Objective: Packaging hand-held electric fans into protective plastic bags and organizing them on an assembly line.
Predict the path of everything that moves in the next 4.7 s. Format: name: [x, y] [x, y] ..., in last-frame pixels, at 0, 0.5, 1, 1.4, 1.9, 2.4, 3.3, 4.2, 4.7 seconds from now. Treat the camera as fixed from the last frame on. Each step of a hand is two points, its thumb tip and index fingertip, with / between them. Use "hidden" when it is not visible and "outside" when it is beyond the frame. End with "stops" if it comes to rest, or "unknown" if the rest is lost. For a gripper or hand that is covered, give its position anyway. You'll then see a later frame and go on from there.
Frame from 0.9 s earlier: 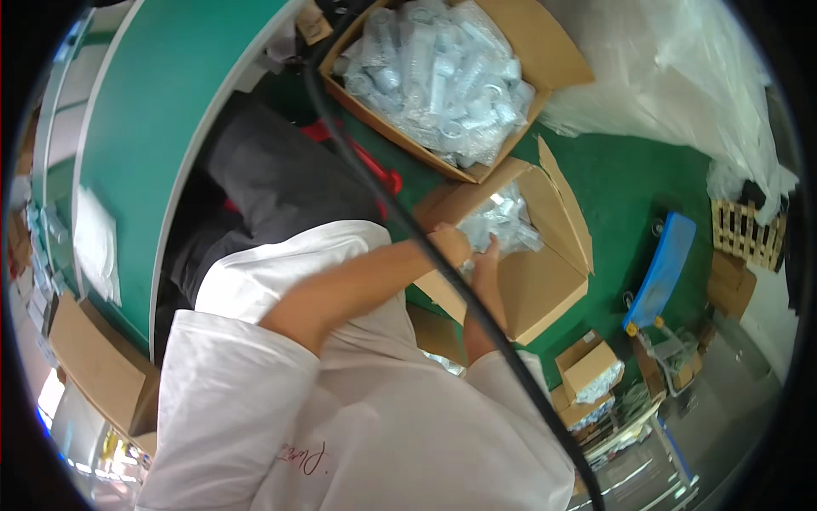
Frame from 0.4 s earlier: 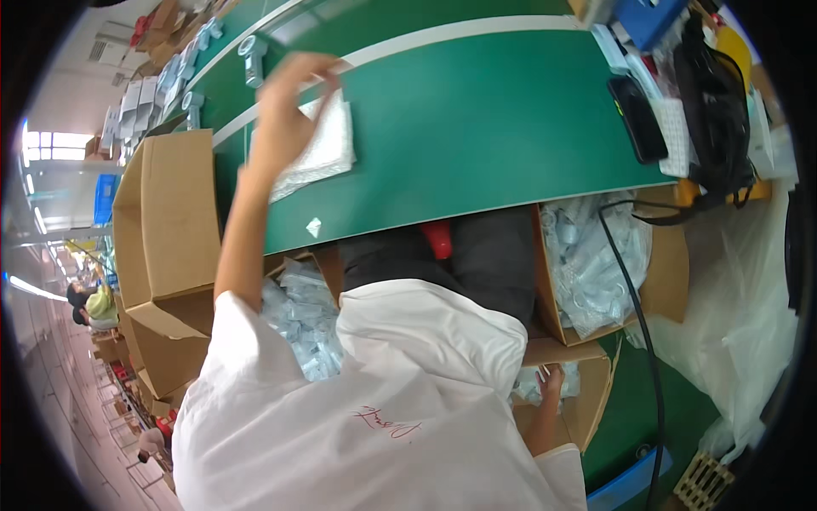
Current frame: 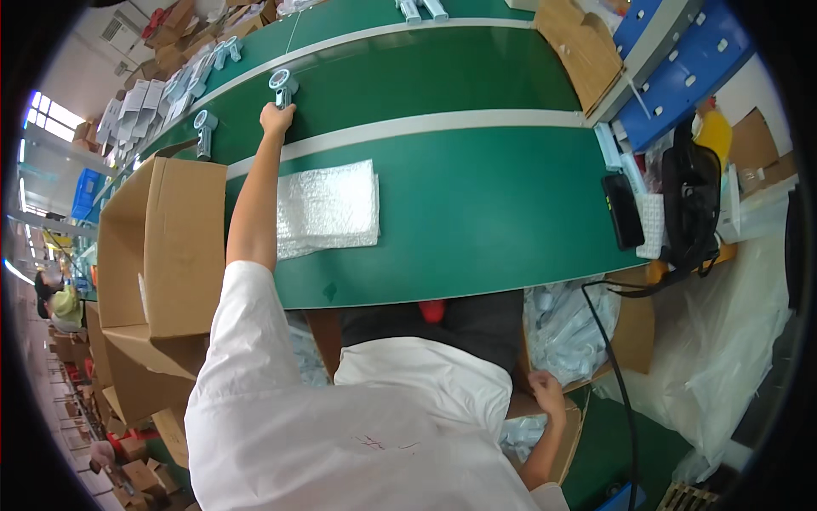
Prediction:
light blue hand-held fan: [282, 89] [422, 159] [467, 208] [439, 199] [429, 182] [359, 195] [406, 190] [524, 185] [531, 207]
bubble wrap bag: [324, 204] [324, 204] [324, 204] [324, 204] [324, 204] [305, 210] [373, 139] [517, 206] [532, 228]
left hand: [297, 102]/[281, 103] [360, 179]/[356, 163] [369, 215]/[353, 219] [365, 208]/[351, 214] [355, 206]/[350, 215] [337, 193]/[340, 208] [390, 217]/[383, 220] [525, 145]/[503, 173] [520, 191]/[497, 215]
right hand: [528, 380]/[528, 376] [411, 224]/[447, 157] [484, 280]/[445, 203] [459, 238]/[472, 193] [453, 208]/[460, 181] [391, 206]/[383, 194] [443, 192]/[440, 169] [590, 191]/[592, 192] [590, 188]/[593, 205]

